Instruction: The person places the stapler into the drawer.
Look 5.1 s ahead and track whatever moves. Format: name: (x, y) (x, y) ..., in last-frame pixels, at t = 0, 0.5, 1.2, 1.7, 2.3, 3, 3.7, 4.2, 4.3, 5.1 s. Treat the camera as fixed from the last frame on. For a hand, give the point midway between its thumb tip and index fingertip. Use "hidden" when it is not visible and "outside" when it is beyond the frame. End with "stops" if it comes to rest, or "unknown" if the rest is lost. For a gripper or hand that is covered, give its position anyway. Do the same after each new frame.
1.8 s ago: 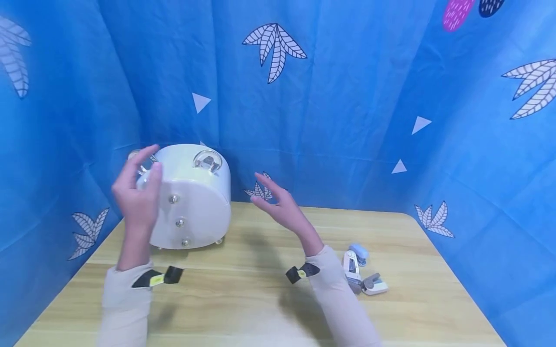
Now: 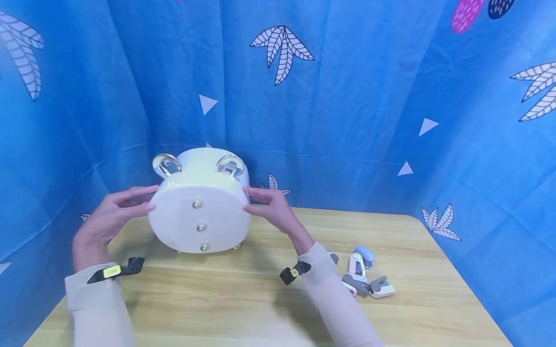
white round drawer cabinet with ears: (201, 200) (231, 202) (269, 203) (277, 204) (278, 204) stops
white top drawer with pearl knob: (197, 202) (230, 204) (270, 206) (278, 208) (279, 207) (283, 205) stops
left hand: (150, 197) (184, 196) (227, 196) (235, 197) (237, 196) (240, 192) (248, 173) stops
right hand: (239, 199) (270, 204) (307, 208) (315, 210) (317, 209) (318, 205) (294, 209) (278, 210) stops

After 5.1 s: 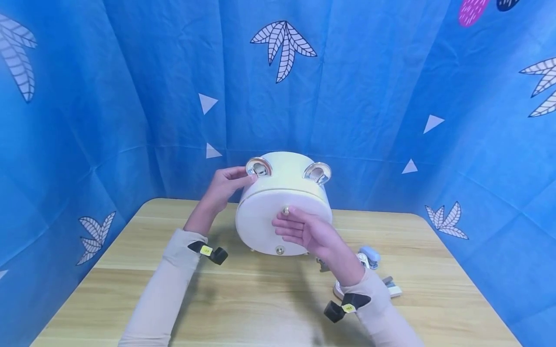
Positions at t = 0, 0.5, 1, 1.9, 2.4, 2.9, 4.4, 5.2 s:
white top drawer with pearl knob: (286, 209) (285, 217) (284, 226) (283, 236) stops
right hand: (279, 212) (278, 228) (280, 241) (278, 261) (316, 240) (335, 231) (328, 261) (331, 262)

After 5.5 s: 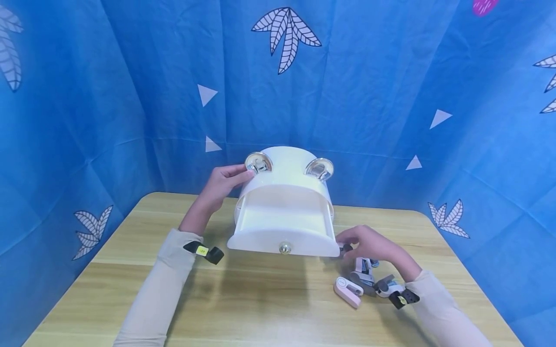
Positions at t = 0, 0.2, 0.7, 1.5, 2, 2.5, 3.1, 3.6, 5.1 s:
gray and white mini stapler: (343, 250) (346, 244) (355, 216) (312, 196) (281, 205) (273, 212) stops
right hand: (335, 252) (341, 244) (353, 218) (311, 198) (278, 208) (269, 214) (266, 215) (276, 206) (336, 270)

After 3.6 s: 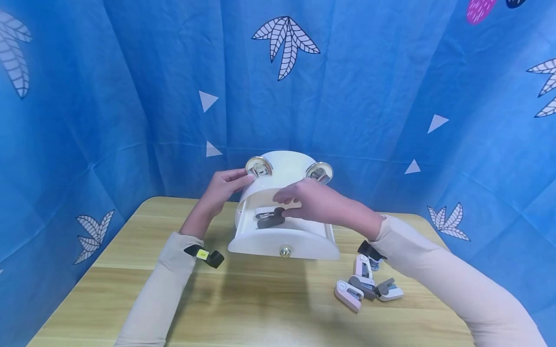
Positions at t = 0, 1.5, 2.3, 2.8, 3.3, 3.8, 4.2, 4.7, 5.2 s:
pink and white mini stapler: (349, 295) (349, 295) (348, 295) (347, 295) (341, 292) (338, 278) (350, 257) (353, 227) (332, 210)
right hand: (276, 209) (337, 273) (339, 295) (340, 294) (329, 291) (327, 275) (337, 255) (344, 226) (323, 213)

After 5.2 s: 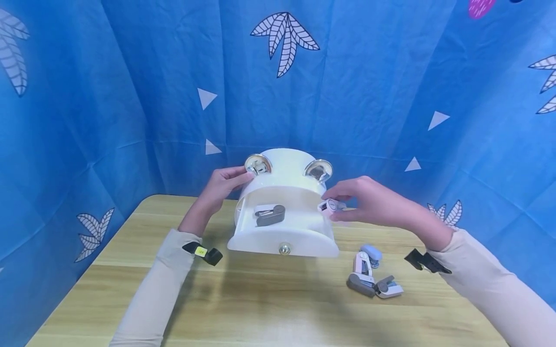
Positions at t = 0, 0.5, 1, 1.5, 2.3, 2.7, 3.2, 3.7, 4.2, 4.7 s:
pink and white mini stapler: (332, 208) (311, 211) (309, 213) stops
right hand: (323, 211) (301, 214) (298, 218) (295, 215) (291, 214) (293, 213) (286, 231) (280, 279) (273, 270) (273, 256)

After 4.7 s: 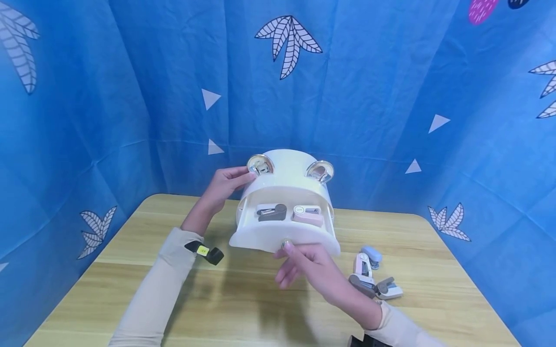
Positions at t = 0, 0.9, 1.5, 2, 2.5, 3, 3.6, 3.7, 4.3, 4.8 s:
white top drawer with pearl knob: (286, 233) (285, 222) (286, 213) (287, 208) stops
right hand: (275, 254) (275, 237) (276, 225) (277, 217) (278, 213) (278, 212) (279, 217) (280, 221) (279, 233) (278, 231)

